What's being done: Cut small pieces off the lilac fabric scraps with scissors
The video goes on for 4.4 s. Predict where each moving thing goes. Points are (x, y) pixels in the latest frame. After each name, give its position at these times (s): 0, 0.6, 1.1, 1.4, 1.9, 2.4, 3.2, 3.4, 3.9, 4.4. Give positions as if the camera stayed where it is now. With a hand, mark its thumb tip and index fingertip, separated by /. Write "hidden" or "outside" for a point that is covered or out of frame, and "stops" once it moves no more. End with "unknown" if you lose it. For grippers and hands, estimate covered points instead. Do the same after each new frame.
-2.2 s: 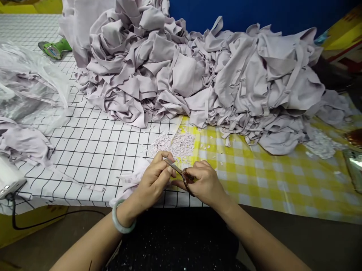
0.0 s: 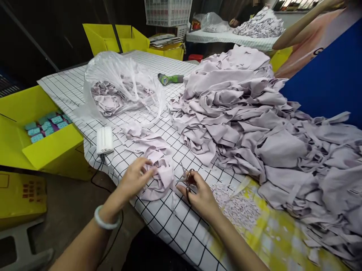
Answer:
scissors with copper handles: (187, 183) (176, 190) (202, 223) (186, 164) (193, 142) (208, 209) (228, 230) (228, 233) (229, 232) (235, 235)
lilac fabric piece: (158, 172) (157, 171) (157, 179) (157, 178) (163, 178) (167, 172) (171, 185) stops
left hand: (154, 167)/(154, 163) (153, 183)/(163, 180) (174, 168)/(176, 164) (161, 174)/(163, 168) (151, 182)/(158, 194) (193, 203)/(198, 221) (225, 214)/(226, 229) (227, 216)/(228, 232) (227, 217)/(229, 233) (233, 219)/(234, 233)
right hand: (178, 185)/(183, 178) (178, 197)/(181, 192) (184, 211)/(194, 211) (169, 165)/(181, 160) (166, 155)/(178, 148) (184, 207)/(193, 203) (212, 237)/(228, 241) (213, 237)/(233, 250) (213, 234)/(235, 252) (223, 231)/(241, 256)

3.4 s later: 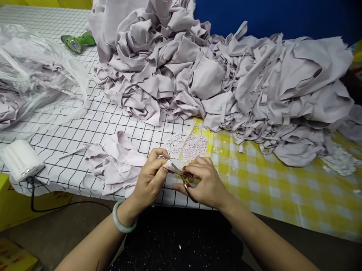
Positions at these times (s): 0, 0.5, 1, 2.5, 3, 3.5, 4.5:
scissors with copper handles: (182, 174) (183, 173) (189, 172) hidden hidden (264, 206) (188, 168)
lilac fabric piece: (123, 166) (126, 164) (132, 161) (128, 115) hidden outside (175, 196)
left hand: (169, 164)/(174, 176) (171, 164)/(177, 175) (179, 162)/(183, 172) (124, 149)/(129, 145) (149, 202)/(157, 208) unknown
right hand: (172, 185)/(189, 183) (172, 182)/(190, 183) (180, 175)/(197, 183) unknown

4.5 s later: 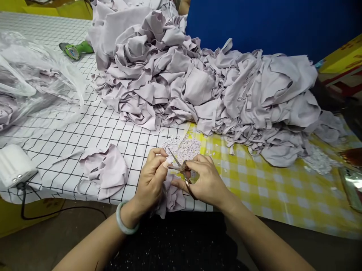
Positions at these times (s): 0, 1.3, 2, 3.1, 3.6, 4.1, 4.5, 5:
scissors with copper handles: (182, 170) (175, 173) (177, 172) (179, 193) outside (262, 96) (133, 159) (116, 161)
lilac fabric piece: (169, 196) (165, 193) (170, 193) (153, 194) (304, 78) (249, 78) stops
lilac fabric piece: (106, 170) (106, 170) (106, 170) (106, 170) (106, 170) (104, 171) (100, 175) (101, 176)
left hand: (166, 161)/(170, 172) (158, 160)/(165, 169) (166, 163)/(172, 171) (145, 196)/(140, 165) (331, 34)/(342, 20) (85, 161)/(90, 152) (79, 158)/(80, 161) (84, 198)/(104, 190)
right hand: (169, 181)/(188, 179) (163, 185)/(179, 183) (163, 180)/(182, 184) (173, 201)/(175, 196) (296, 76)/(299, 62) (230, 91)/(233, 88) (116, 176)/(122, 158) (109, 172)/(111, 160)

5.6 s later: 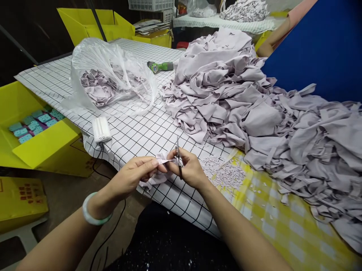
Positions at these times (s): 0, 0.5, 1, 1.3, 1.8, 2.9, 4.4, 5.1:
scissors with copper handles: (179, 159) (202, 179) (212, 186) (213, 186) (217, 186) (204, 184) (196, 168) (219, 189)
lilac fabric piece: (160, 169) (173, 168) (198, 169) (200, 169) (211, 168) (182, 177) (194, 171) (212, 168)
left hand: (159, 161)/(165, 172) (183, 164)/(189, 177) (207, 173)/(205, 186) (209, 174)/(208, 186) (219, 175)/(218, 186) (164, 181)/(160, 183) (182, 156)/(186, 168) (215, 176)/(213, 191)
right hand: (166, 162)/(169, 161) (185, 185)/(193, 182) (198, 193)/(220, 201) (199, 190)/(221, 201) (206, 188)/(220, 201) (187, 185)/(191, 175) (182, 175)/(186, 171) (206, 195)/(221, 203)

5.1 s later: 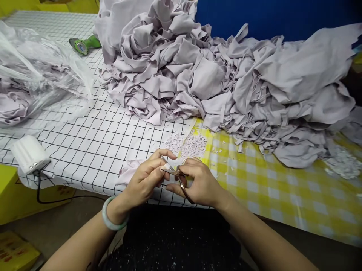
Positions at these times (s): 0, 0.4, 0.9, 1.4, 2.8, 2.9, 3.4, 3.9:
scissors with copper handles: (178, 174) (182, 172) (202, 166) (165, 174) (178, 173) (180, 172) (209, 156) (222, 168)
lilac fabric piece: (133, 172) (138, 169) (152, 165) (135, 186) (137, 168) (139, 168) (137, 173) (189, 154)
left hand: (164, 166)/(167, 182) (174, 164)/(175, 179) (193, 158)/(193, 173) (128, 169)/(133, 182) (166, 168)/(168, 184) (169, 167)/(170, 183) (136, 158)/(133, 159) (178, 164)/(177, 142)
right hand: (164, 188)/(183, 185) (169, 180)/(188, 183) (191, 167)/(207, 178) (152, 189)/(162, 179) (166, 179)/(185, 183) (168, 178)/(187, 183) (191, 163)/(206, 157) (183, 180)/(189, 147)

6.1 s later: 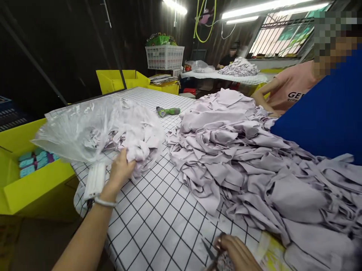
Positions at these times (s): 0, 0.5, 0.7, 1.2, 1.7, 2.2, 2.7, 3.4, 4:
scissors with copper handles: hidden hidden outside outside (197, 231) hidden hidden outside outside
lilac fabric piece: (137, 147) (149, 220) (149, 220) (149, 220) (156, 230) outside outside outside outside
bunch of lilac fabric scraps: (131, 137) (131, 160) (133, 155) stops
left hand: (132, 159)/(130, 151) (141, 174)/(139, 174) (152, 146)/(149, 142) (138, 218)/(143, 217) (171, 260)/(172, 231) (181, 228)/(188, 229) outside outside outside

